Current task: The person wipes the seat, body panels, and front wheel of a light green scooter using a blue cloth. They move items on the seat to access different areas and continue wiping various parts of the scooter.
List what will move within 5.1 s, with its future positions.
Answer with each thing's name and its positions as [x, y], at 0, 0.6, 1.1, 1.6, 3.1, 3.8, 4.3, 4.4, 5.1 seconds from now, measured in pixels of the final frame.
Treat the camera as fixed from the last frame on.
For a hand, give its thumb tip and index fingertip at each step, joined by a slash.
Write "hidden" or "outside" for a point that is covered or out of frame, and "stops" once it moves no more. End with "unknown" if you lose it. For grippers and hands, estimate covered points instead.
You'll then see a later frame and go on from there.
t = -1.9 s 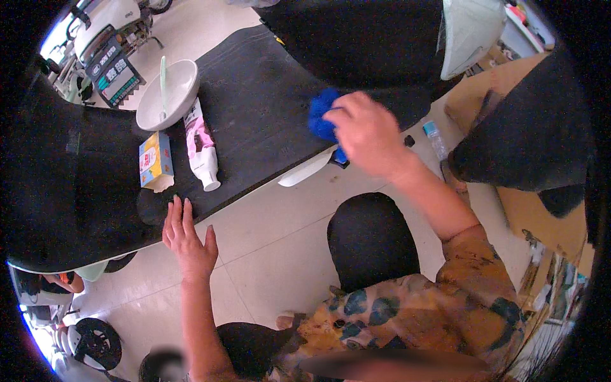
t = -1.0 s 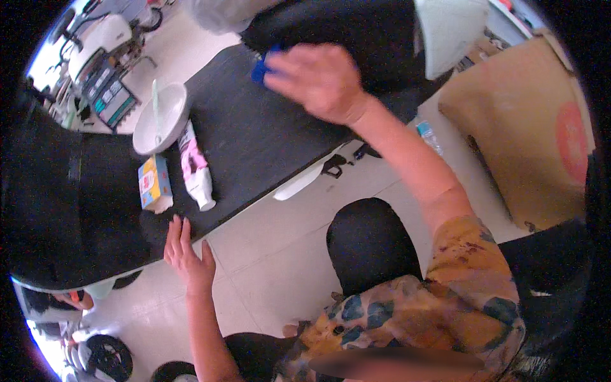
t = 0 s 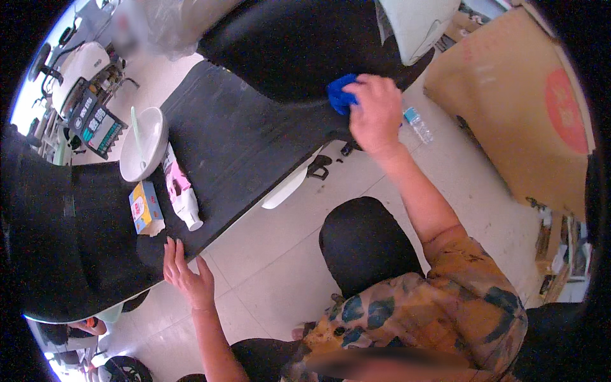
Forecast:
blue cloth: [342, 94] [246, 163] [209, 230] [170, 242] [84, 302] [74, 300] [121, 325] [82, 328] hidden
left hand: [195, 258]/[177, 240] [192, 257]/[181, 240] [181, 265]/[175, 258] [170, 276]/[184, 281] [106, 294]/[90, 309] [92, 299]/[73, 294] [118, 331]/[100, 326] [75, 338]/[62, 339] unknown
right hand: [353, 101]/[346, 86] [257, 199]/[242, 201] [218, 221]/[207, 217] [186, 246]/[172, 241] [190, 225]/[187, 226] stops

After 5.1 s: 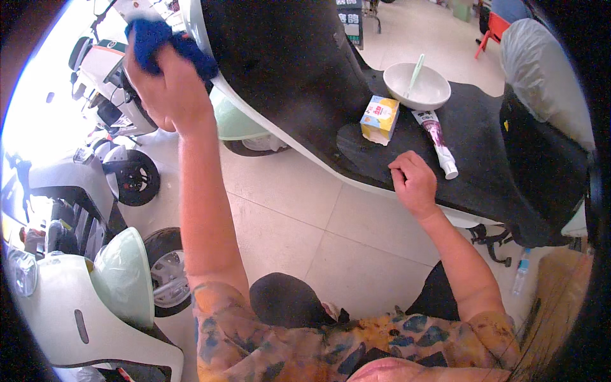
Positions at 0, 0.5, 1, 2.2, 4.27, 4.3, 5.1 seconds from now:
blue cloth: [167, 44] [290, 112] [263, 57] [341, 232] [288, 149] [300, 158] [312, 160]
left hand: [168, 48]/[155, 40] [316, 129]/[323, 118] [314, 62]/[320, 49] [346, 214]/[341, 205] [264, 136]/[270, 138] [276, 142]/[280, 143] [294, 147]/[300, 143]
right hand: [393, 169]/[394, 168] [387, 172]/[388, 170] [386, 171]/[388, 169] [385, 156]/[382, 142] [404, 163]/[402, 162] [404, 162]/[403, 161] [414, 163]/[412, 162]

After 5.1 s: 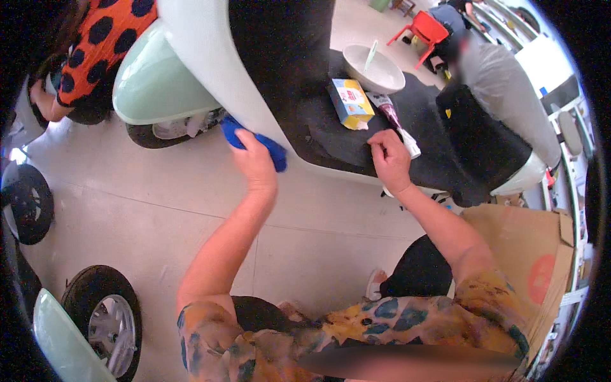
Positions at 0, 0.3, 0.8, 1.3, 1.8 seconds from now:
blue cloth: [260, 143] [259, 143] [155, 2] hidden [251, 57]
left hand: [240, 128]/[241, 124] [234, 127]/[238, 121] [170, 2]/[167, 8] unknown
right hand: [376, 144]/[374, 143] [373, 142]/[373, 139] [374, 140]/[374, 138] [370, 143]/[370, 142] [367, 124]/[365, 100]

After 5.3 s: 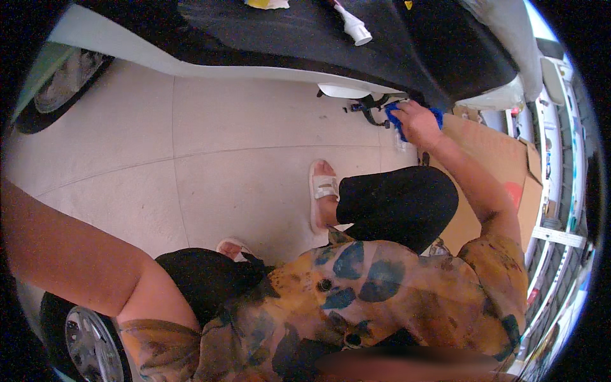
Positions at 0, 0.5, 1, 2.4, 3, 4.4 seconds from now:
blue cloth: [399, 115] [375, 99] [302, 180] [247, 183] [266, 174] [40, 237]
right hand: [405, 124]/[393, 111] [387, 113]/[377, 104] [333, 185]/[324, 176] [273, 175]/[253, 177] [291, 159]/[272, 170] unknown

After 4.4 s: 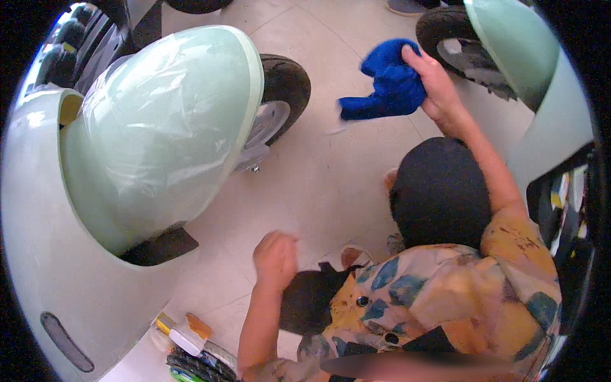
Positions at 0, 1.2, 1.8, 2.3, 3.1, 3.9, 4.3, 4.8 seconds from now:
blue cloth: [391, 81] [224, 72] [307, 46] [303, 121] [290, 38] [317, 125] [306, 75] [301, 84]
left hand: [292, 243]/[293, 242] [139, 149]/[102, 132] [127, 156]/[99, 137] [143, 137]/[105, 122] [143, 147]/[99, 135] [142, 146]/[105, 126] [138, 138]/[112, 114] [140, 141]/[111, 116]
right hand: [403, 47]/[386, 51] [245, 94]/[234, 68] [248, 80]/[255, 69] [296, 108]/[291, 108] [230, 83]/[232, 78] [309, 98]/[309, 110] [293, 67]/[306, 72] [301, 96]/[306, 83]

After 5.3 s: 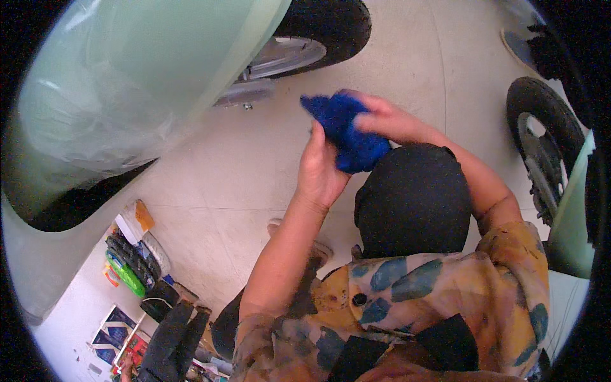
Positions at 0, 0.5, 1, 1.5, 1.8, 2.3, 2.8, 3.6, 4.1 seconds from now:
blue cloth: [348, 132] [302, 77] [339, 63] [311, 128] [311, 56] [315, 36] [305, 89] [271, 57] [223, 83]
left hand: [318, 119]/[345, 110] [310, 70]/[279, 65] [325, 75]/[316, 51] [312, 126]/[311, 112] [288, 189]/[294, 178] [268, 312]/[266, 289] [247, 291]/[246, 277] [229, 272]/[229, 258] [228, 272]/[227, 256]
right hand: [352, 128]/[333, 114] [382, 98]/[372, 91] [372, 122]/[366, 119] [327, 137]/[297, 118] [326, 80]/[307, 72] [330, 75]/[316, 68] [305, 74]/[294, 69] [263, 61]/[277, 34] [210, 67]/[207, 60]

